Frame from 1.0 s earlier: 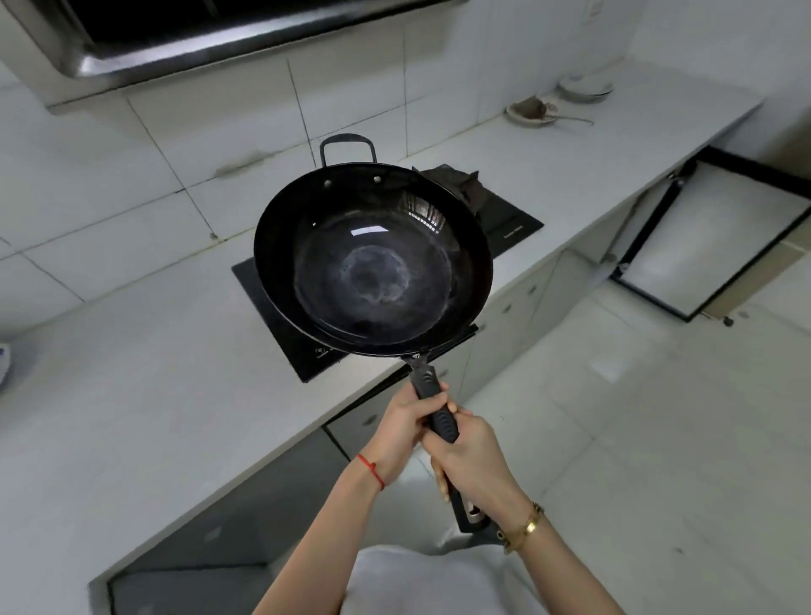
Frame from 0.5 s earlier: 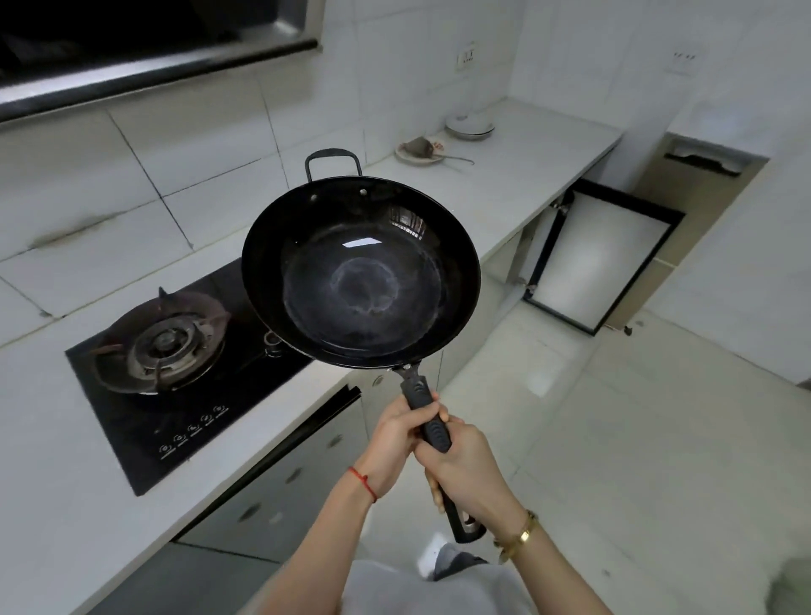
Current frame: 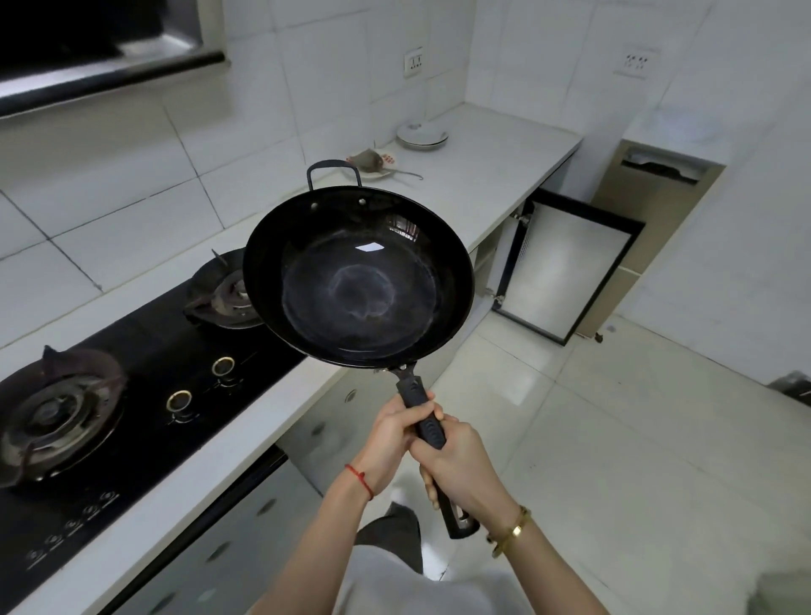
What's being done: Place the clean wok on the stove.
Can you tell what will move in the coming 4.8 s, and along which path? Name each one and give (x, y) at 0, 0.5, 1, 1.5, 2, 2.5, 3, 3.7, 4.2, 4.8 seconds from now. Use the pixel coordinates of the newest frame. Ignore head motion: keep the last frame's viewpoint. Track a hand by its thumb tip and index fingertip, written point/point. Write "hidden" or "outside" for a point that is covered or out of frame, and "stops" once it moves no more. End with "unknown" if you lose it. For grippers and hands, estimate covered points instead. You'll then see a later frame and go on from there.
black wok with long handle: (359, 280) (396, 201) (386, 165) (372, 163) (360, 174) (359, 181) (357, 187) stops
left hand: (436, 407)/(433, 400) (454, 292)/(455, 289) (442, 234)/(442, 232) (432, 210)/(430, 212) (415, 219)/(412, 219) (411, 226)/(410, 224) (410, 230)/(408, 228) (409, 233)/(409, 235) stops
right hand: (417, 444)/(420, 451) (443, 314)/(446, 319) (434, 253)/(436, 256) (436, 225)/(435, 226) (422, 233)/(429, 233) (419, 238)/(424, 238) (416, 244)/(421, 244) (412, 245)/(415, 252) stops

